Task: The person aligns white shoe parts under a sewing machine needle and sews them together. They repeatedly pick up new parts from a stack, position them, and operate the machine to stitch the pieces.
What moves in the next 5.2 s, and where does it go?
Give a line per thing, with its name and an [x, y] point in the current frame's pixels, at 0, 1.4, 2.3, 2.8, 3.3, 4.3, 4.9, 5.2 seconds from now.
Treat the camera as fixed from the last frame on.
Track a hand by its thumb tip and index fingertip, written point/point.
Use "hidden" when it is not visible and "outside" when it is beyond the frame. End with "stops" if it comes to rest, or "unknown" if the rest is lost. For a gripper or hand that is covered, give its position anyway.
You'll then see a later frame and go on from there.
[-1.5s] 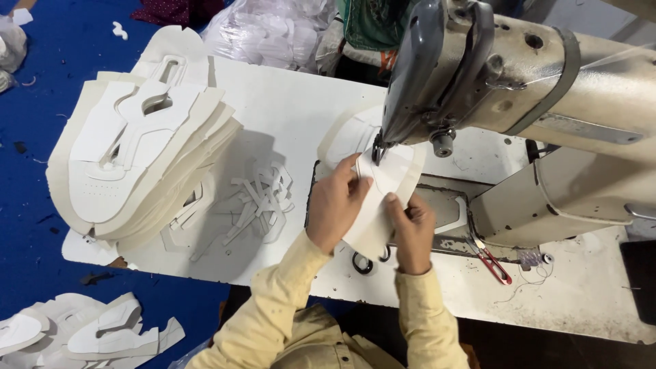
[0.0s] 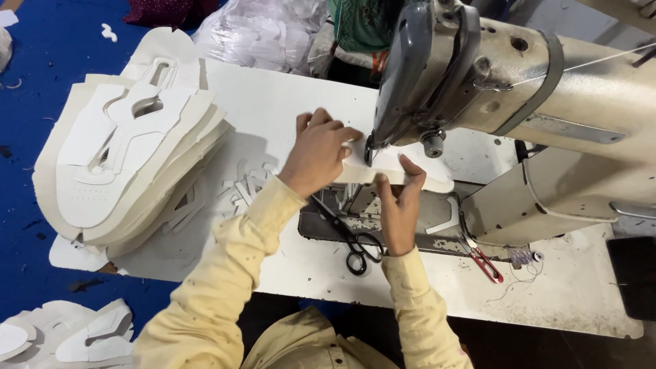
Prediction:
white shoe upper with cream lining: [392, 169] [393, 184] stops
white shoe upper with cream lining: [111, 152] [108, 144] [284, 253] [348, 244] [344, 252] [345, 243] stops
small white angled strip: hidden hidden hidden hidden [188, 198] [346, 252] stops
left hand: [345, 149]/[357, 137] [134, 148]/[66, 145] [248, 242]/[230, 204] [333, 270]/[334, 248] [209, 212]/[200, 201] [342, 262]/[339, 259] [345, 256]/[341, 254] [346, 255]/[342, 253]
right hand: [381, 176]/[400, 161] [410, 269]/[405, 261] [363, 291]/[347, 281] [365, 281]/[385, 251] [351, 281]/[361, 261] [354, 266]/[358, 248] [354, 269]/[354, 246] [347, 278]/[355, 246]

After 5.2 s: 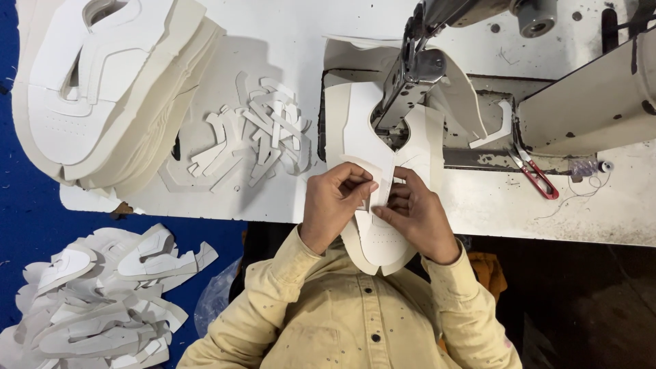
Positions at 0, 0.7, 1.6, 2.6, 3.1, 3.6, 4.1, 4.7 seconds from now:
white shoe upper with cream lining: [381, 172] [378, 182] [372, 183] [388, 156] [376, 127] [376, 109] [369, 122] [376, 111]
small white angled strip: [377, 179] [373, 182] [373, 186] [389, 168] [387, 123] [382, 96] [401, 94] [396, 79]
left hand: [375, 184]/[370, 182] [356, 183]/[329, 153] [346, 179]/[350, 171] [399, 141]/[390, 105] [398, 90]/[400, 53] [393, 73]/[403, 36] [395, 92]/[384, 56] [394, 60]/[380, 28]
right hand: [377, 210]/[386, 172] [376, 223]/[388, 187] [370, 225]/[383, 193] [395, 175]/[386, 175] [393, 125]/[379, 128] [387, 100]/[373, 112] [409, 100]/[395, 107] [436, 107]/[412, 117]

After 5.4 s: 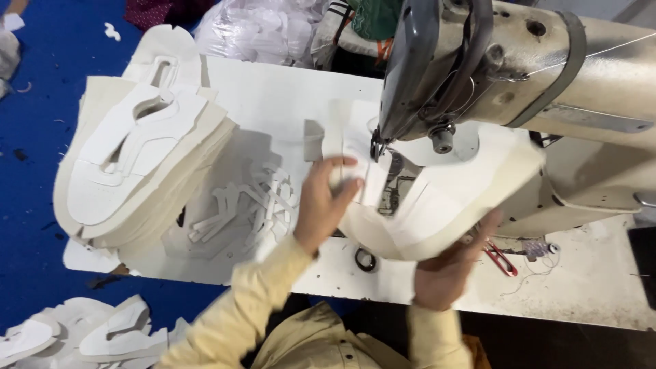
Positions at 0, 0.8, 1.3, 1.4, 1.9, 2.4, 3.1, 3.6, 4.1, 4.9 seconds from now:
white shoe upper with cream lining: [328, 160] [298, 151] [250, 122] [252, 120] [268, 93] hidden hidden hidden hidden hidden
white shoe upper with cream lining: [420, 190] [377, 186] [377, 186] [377, 186] [377, 186] [401, 189] [400, 184] [400, 182] [398, 184] [396, 171]
small white angled strip: [375, 179] [387, 178] [387, 178] [387, 178] [387, 178] [384, 181] [383, 177] [384, 174] [381, 174] [381, 161]
black scissors: [364, 256] [354, 272] [320, 231] [320, 230] [357, 254] stops
left hand: [361, 181]/[353, 163] [311, 140]/[301, 116] [292, 154]/[272, 143] [289, 153]/[270, 140] [345, 154]/[318, 116] [374, 174]/[363, 153] [373, 167]/[362, 147] [378, 177]/[367, 157] [372, 189]/[362, 163] [374, 165]/[362, 129]
right hand: [466, 256]/[477, 216] [356, 280]/[358, 269] [325, 236]/[341, 221] [328, 239]/[343, 223] [403, 247]/[408, 227] [420, 235]/[438, 207] [426, 220]/[443, 186] [428, 215]/[442, 182] [416, 230]/[430, 199] [545, 202]/[570, 171]

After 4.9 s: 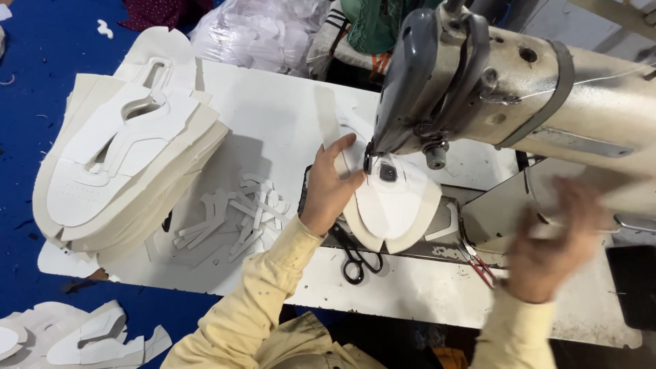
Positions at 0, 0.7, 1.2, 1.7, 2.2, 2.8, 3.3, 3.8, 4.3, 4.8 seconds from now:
white shoe upper with cream lining: [384, 179] [338, 186] [353, 183] [363, 185] [364, 198] [367, 188] [367, 187] [372, 180] [373, 172] [367, 164]
small white angled strip: [369, 169] [333, 170] [339, 174] [349, 171] [356, 203] [362, 193] [363, 182] [362, 182] [366, 171] hidden
left hand: [363, 174]/[351, 137] [363, 229]/[343, 187] [330, 239]/[335, 229] [320, 182]/[319, 168] [355, 224]/[353, 208] [364, 200]/[363, 178] [361, 185]/[354, 164] [358, 213]/[350, 185] [356, 183]/[358, 162] [298, 169]/[287, 144]
right hand: [527, 213]/[550, 184] [578, 242]/[611, 218] [587, 232]/[612, 218] [566, 236]/[606, 214] [395, 229]/[390, 223] [400, 206]/[398, 201] [388, 202]/[385, 200] [383, 200]/[433, 177] [386, 183]/[398, 159] [395, 177]/[399, 160]

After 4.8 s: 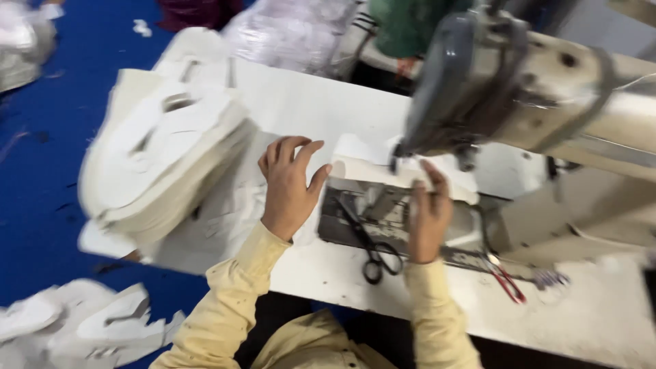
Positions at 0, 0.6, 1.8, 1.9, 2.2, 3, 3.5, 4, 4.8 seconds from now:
white shoe upper with cream lining: [395, 169] [389, 184] [384, 180] [386, 167] [416, 182] stops
white shoe upper with cream lining: [152, 149] [160, 132] [398, 271] [399, 266] [397, 267] [382, 266] [375, 252] stops
small white angled strip: hidden hidden hidden hidden hidden [237, 214] [239, 220] [358, 260] [369, 264]
left hand: [328, 168]/[320, 144] [150, 139]/[90, 137] [365, 160]/[369, 180] [364, 149]/[364, 173] [306, 213]/[309, 200] [246, 225]/[242, 218] [242, 228]/[239, 224] [359, 273]/[355, 268] [367, 267]/[363, 260]
right hand: [422, 184]/[428, 167] [428, 232]/[443, 209] [394, 298]/[407, 280] [397, 298]/[410, 281] [391, 298]/[403, 278] [386, 292]/[394, 275] [377, 271]/[381, 247] [377, 271]/[380, 248] [366, 286]/[378, 247]

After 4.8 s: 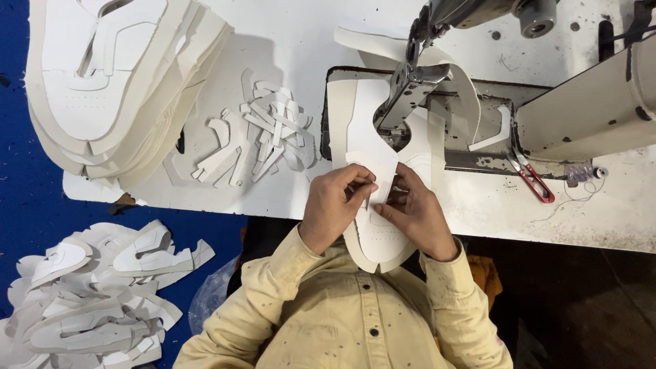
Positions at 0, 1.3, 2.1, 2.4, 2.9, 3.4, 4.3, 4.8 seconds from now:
white shoe upper with cream lining: [384, 172] [390, 173] [389, 141] [383, 135] [382, 109] [372, 120] [391, 124] [430, 103]
small white angled strip: [377, 182] [386, 177] [391, 148] [395, 125] [389, 93] [408, 85] [408, 77] [410, 89]
left hand: [375, 186]/[370, 179] [356, 167]/[358, 163] [411, 111]/[410, 81] [412, 90]/[409, 74] [407, 67]/[415, 38] [406, 78]/[387, 54] [406, 50]/[389, 25] [405, 74]/[383, 51]
right hand: [376, 207]/[386, 162] [372, 217]/[389, 179] [406, 149]/[396, 157] [409, 124]/[395, 131] [396, 96]/[383, 105] [418, 91]/[407, 109] [454, 177]/[459, 143] [485, 156]/[494, 130]

